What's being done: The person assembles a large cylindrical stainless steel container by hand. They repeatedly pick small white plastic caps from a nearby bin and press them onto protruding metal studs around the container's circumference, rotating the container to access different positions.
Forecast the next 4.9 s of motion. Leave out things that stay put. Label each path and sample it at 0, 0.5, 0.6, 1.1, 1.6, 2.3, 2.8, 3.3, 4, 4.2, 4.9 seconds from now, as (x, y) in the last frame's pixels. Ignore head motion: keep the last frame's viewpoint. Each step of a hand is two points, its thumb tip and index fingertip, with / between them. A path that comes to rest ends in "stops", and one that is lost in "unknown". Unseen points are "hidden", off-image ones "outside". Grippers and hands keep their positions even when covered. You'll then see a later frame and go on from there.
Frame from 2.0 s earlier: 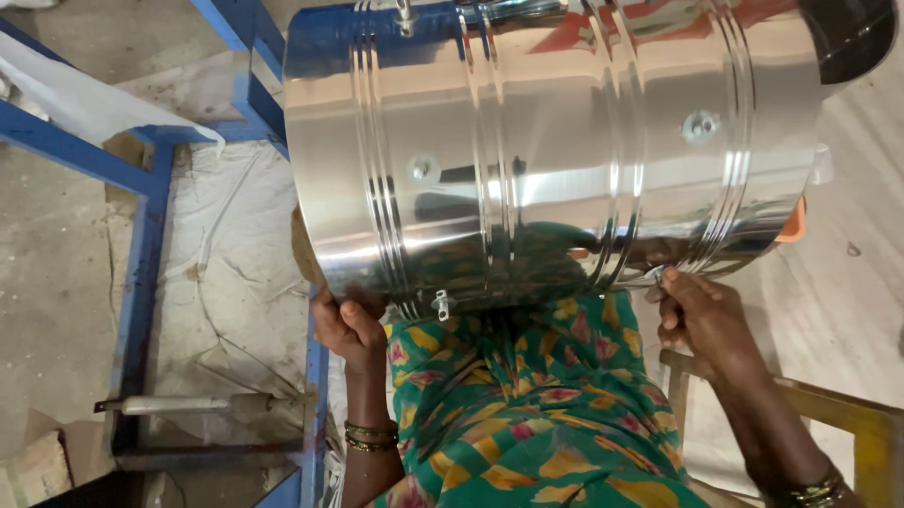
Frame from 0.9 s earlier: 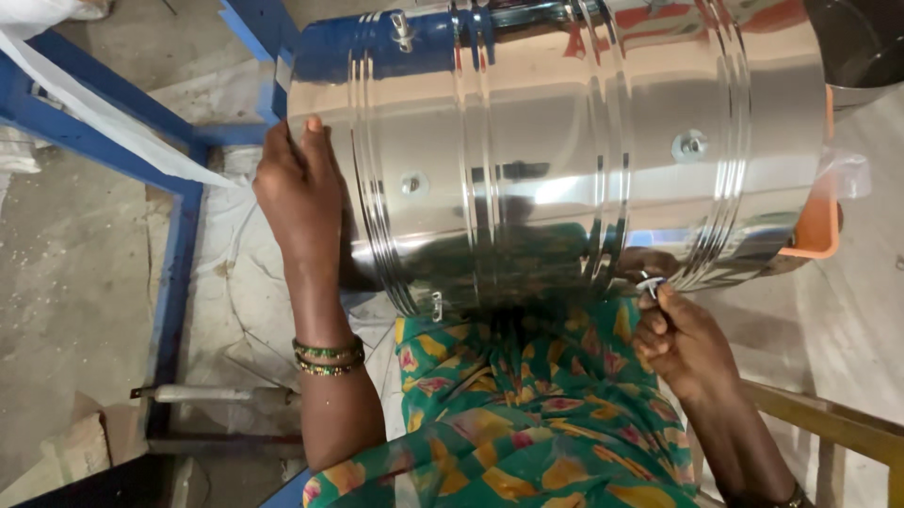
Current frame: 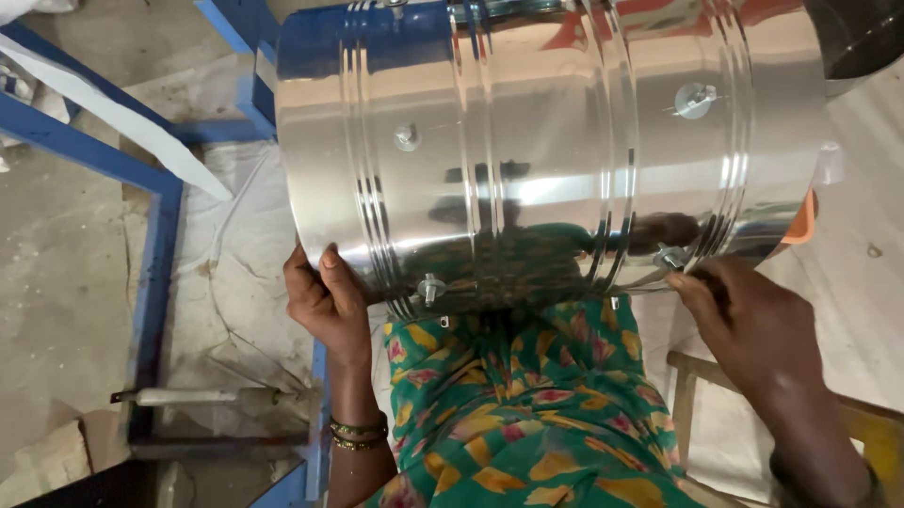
left hand: (328, 254)/(322, 242) (336, 254)/(328, 244) (336, 255)/(327, 244) (337, 278)/(346, 277) (304, 158)/(309, 157) (325, 127)/(301, 121) (320, 225)/(316, 199) (322, 226)/(340, 237) (323, 228)/(342, 242) (323, 231)/(342, 241) (323, 234)/(318, 210)
right hand: (680, 286)/(701, 279) (674, 267)/(671, 292) (665, 275)/(680, 291) (671, 273)/(651, 300) (676, 273)/(662, 303) (657, 272)/(651, 301) (670, 273)/(656, 297) (643, 285)/(676, 306) (656, 272)/(665, 303) (670, 269)/(659, 302) (662, 271)/(650, 298)

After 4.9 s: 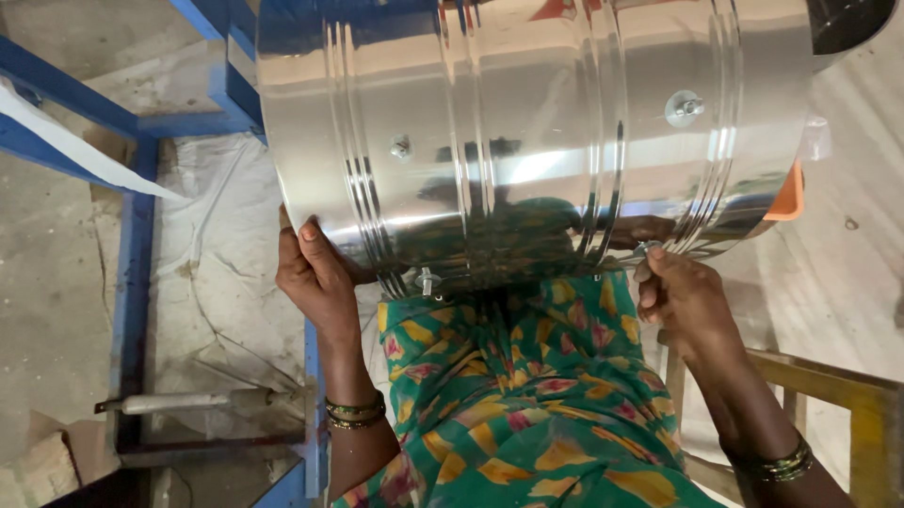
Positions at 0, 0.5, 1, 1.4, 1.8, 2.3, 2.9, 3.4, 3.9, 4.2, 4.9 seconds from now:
large stainless steel drum: (534, 130) (536, 122) (532, 135) (537, 125) (544, 112) (547, 111) (550, 113) (547, 121) (561, 123) (572, 124) (558, 127)
left hand: (303, 226)/(296, 201) (298, 246)/(318, 250) (324, 296)/(347, 285) (295, 159)/(292, 159) (299, 160)/(298, 168) (294, 159)/(294, 171) (295, 175)/(300, 184) (296, 180)/(284, 171) (315, 184)/(297, 169) (320, 186)/(307, 176) (306, 174)/(290, 164)
right hand: (654, 246)/(642, 274) (661, 253)/(644, 279) (640, 284)/(622, 306) (650, 274)/(647, 288) (690, 201)/(687, 165) (682, 188)/(736, 177) (697, 195)/(670, 181) (722, 219)/(687, 175) (711, 212)/(732, 202) (722, 187)/(747, 201) (711, 217)/(729, 183)

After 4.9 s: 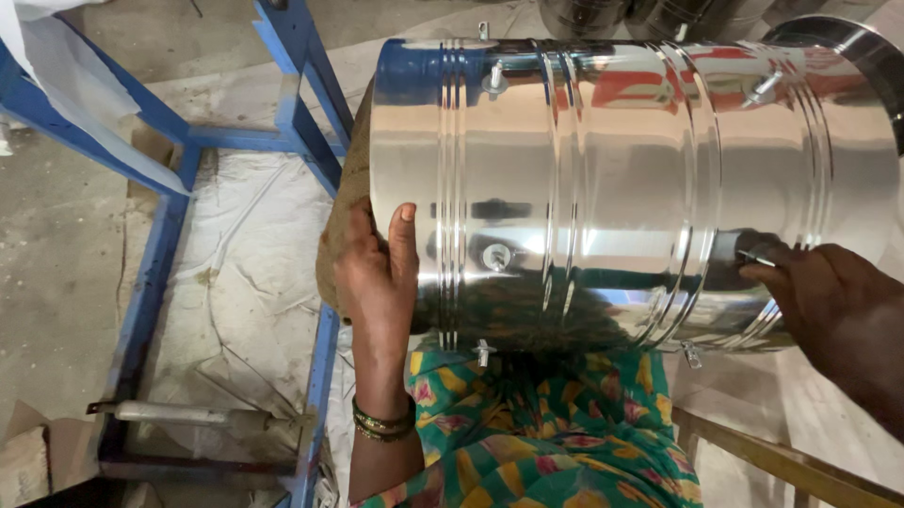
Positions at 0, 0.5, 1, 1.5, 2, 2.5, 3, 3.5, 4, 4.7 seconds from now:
large stainless steel drum: (630, 195) (641, 189) (634, 186) (630, 196) (576, 205) (589, 197) (601, 205) (615, 195) (611, 201) (626, 206)
left hand: (406, 203)/(388, 192) (419, 199)/(397, 184) (417, 197)/(395, 182) (406, 222)/(391, 210) (356, 323)/(378, 327) (380, 279)/(380, 263) (371, 240)/(359, 225) (371, 260)/(372, 256) (375, 262)/(377, 259) (375, 274)/(378, 267)
right hand: (757, 296)/(777, 267) (764, 276)/(794, 266) (760, 241)/(788, 285) (751, 276)/(764, 319) (659, 367)/(672, 383) (669, 331)/(679, 344) (652, 366)/(658, 375) (711, 323)/(717, 293) (708, 321)/(725, 293) (787, 176)/(816, 127)

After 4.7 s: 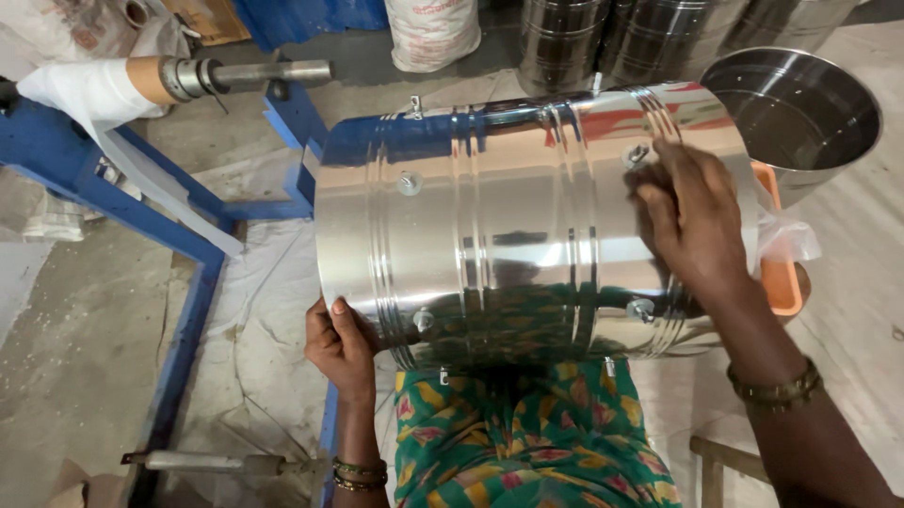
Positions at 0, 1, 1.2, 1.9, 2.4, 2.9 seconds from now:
left hand: (337, 303)/(343, 298) (341, 280)/(350, 301) (340, 284)/(355, 298) (343, 287)/(358, 297) stops
right hand: (656, 194)/(665, 154) (637, 236)/(628, 219) (663, 260)/(635, 230) (657, 245)/(648, 223) (634, 97)/(620, 85) (643, 94)/(640, 82)

